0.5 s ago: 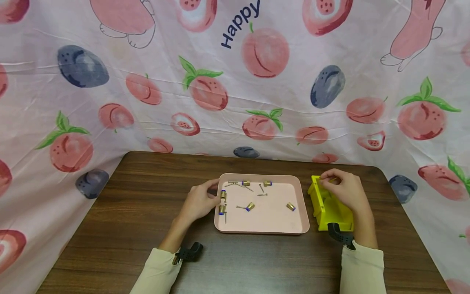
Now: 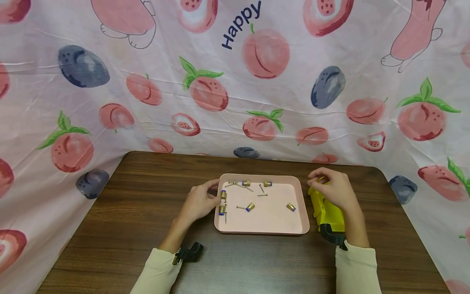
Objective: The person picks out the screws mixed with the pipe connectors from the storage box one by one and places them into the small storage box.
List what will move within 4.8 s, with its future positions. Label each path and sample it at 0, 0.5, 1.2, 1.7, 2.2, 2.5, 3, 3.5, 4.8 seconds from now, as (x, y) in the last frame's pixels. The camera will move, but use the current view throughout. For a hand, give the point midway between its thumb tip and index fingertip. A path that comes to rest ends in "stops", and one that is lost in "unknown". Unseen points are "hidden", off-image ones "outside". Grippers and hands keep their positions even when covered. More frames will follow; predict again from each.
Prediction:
right hand: (301, 180) (289, 181) (273, 183) (262, 182) (258, 186) (258, 190) (258, 194) (259, 196) (261, 192)

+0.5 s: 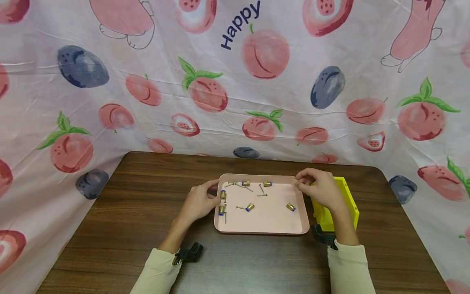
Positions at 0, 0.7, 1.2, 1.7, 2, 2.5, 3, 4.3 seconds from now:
right hand: (289, 181) (273, 183) (261, 182) (258, 186) (257, 191) (258, 194) (259, 196) (260, 192)

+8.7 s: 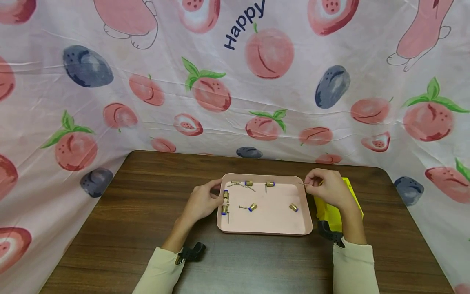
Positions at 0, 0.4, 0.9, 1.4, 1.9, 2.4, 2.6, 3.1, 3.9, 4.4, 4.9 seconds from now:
thin metal screw: (302, 185) (308, 184) (313, 184) (320, 185) (328, 188) (332, 189) (332, 190) (332, 191) (329, 193) hidden hidden
right hand: (299, 185) (304, 185) (309, 185) (317, 186) (323, 187) (327, 188) (327, 189) (327, 188) (327, 187) (323, 183) (312, 180)

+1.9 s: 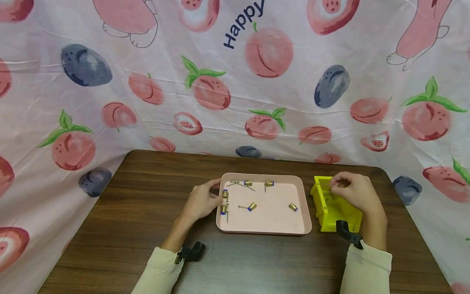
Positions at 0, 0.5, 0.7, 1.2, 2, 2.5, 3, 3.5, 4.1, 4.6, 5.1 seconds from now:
right hand: (322, 186) (326, 188) (326, 188) (326, 187) (326, 186) (322, 182) (312, 179) (300, 178) (287, 175) (278, 178) (267, 177)

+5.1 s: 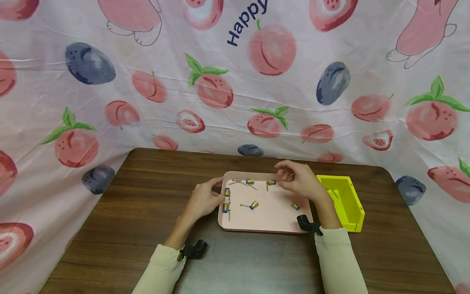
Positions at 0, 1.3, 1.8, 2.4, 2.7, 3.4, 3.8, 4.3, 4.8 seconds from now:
right hand: (269, 176) (261, 183) (256, 189) (261, 189) (261, 192) (261, 192) (260, 188) (263, 186) (266, 186)

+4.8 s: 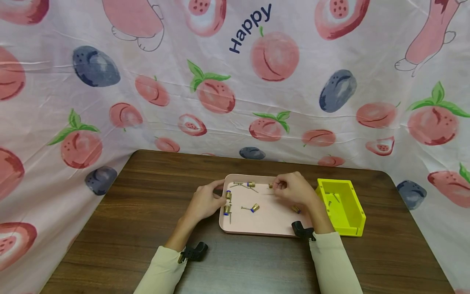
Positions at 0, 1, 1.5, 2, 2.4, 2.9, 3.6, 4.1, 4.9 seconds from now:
thin metal screw: (270, 194) (276, 192) (283, 188) (294, 185) (303, 182) (316, 180) (334, 184) (336, 186) (335, 192)
right hand: (267, 190) (272, 188) (278, 188) (289, 185) (299, 183) (312, 182) (328, 185) stops

